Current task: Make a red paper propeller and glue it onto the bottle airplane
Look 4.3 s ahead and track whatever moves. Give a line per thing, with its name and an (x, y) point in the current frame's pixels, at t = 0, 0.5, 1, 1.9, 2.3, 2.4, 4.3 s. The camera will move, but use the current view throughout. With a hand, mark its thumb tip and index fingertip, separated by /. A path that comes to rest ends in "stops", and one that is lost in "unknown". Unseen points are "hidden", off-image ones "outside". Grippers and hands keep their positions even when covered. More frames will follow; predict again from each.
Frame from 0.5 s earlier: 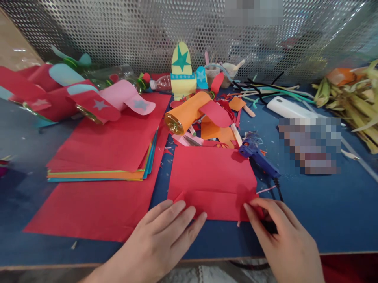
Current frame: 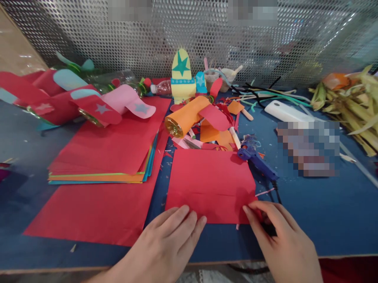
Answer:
red paper sheet: (211, 187) (210, 186) (212, 186) (213, 186) (214, 186) (214, 187) (159, 153)
left hand: (188, 237)/(207, 223) (210, 247)/(215, 222) (211, 248)/(217, 222) (211, 248)/(217, 222) (209, 256)/(211, 223) (198, 251)/(201, 223) (133, 107)/(93, 40)
right hand: (253, 210)/(250, 209) (257, 214)/(254, 206) (230, 239)/(220, 228) (285, 241)/(275, 229) (242, 236)/(232, 226) (244, 236)/(233, 227) (226, 165)/(210, 164)

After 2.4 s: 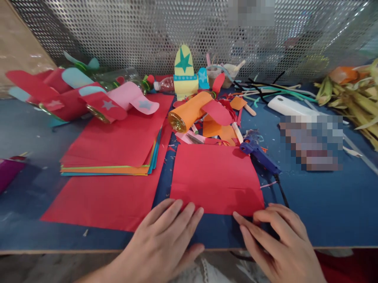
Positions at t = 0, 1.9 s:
red paper sheet: (216, 180) (163, 144)
left hand: (200, 237)/(204, 213) (138, 99)/(101, 34)
right hand: (245, 224)/(235, 217) (228, 157)/(213, 156)

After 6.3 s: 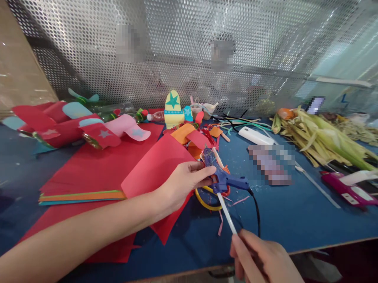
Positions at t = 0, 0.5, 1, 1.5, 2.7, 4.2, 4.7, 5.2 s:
red paper sheet: (161, 177) (161, 177) (161, 177) (161, 177) (167, 179) (183, 181) (188, 182) (180, 181)
blue hot glue gun: (221, 178) (225, 183) (231, 166) (239, 164) (231, 159) stops
white glue stick: hidden (229, 229) (250, 235) (240, 214) (226, 211) stops
left hand: (218, 167)/(218, 170) (224, 182)/(223, 180) (228, 160)/(230, 163) (240, 157)/(238, 153) (156, 221)/(170, 220) (187, 218)/(189, 219) unknown

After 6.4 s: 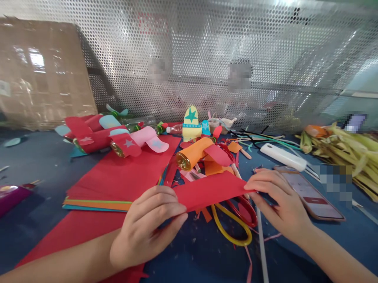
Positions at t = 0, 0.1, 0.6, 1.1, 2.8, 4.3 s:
red paper sheet: (210, 191) (209, 189) (206, 193) (230, 221) (197, 226) (194, 157)
scissors with yellow and red handles: (229, 215) (229, 215) (229, 215) (229, 215) (229, 215) (225, 208)
left hand: (183, 210)/(187, 214) (180, 205)/(185, 209) (180, 218)/(187, 215) (197, 265)/(204, 225) (153, 260)/(171, 240) (166, 161)/(171, 161)
right hand: (251, 190)/(245, 191) (253, 189)/(248, 189) (254, 182)/(244, 175) (269, 181)/(255, 176) (233, 221)/(217, 184) (228, 213)/(234, 209)

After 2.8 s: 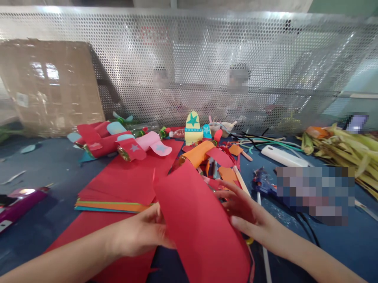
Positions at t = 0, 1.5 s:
red paper sheet: (201, 224) (196, 159)
scissors with yellow and red handles: (249, 242) (228, 209)
left hand: (160, 254)/(176, 237) (170, 164)/(175, 164)
right hand: (234, 218)/(219, 184) (231, 214)/(237, 210)

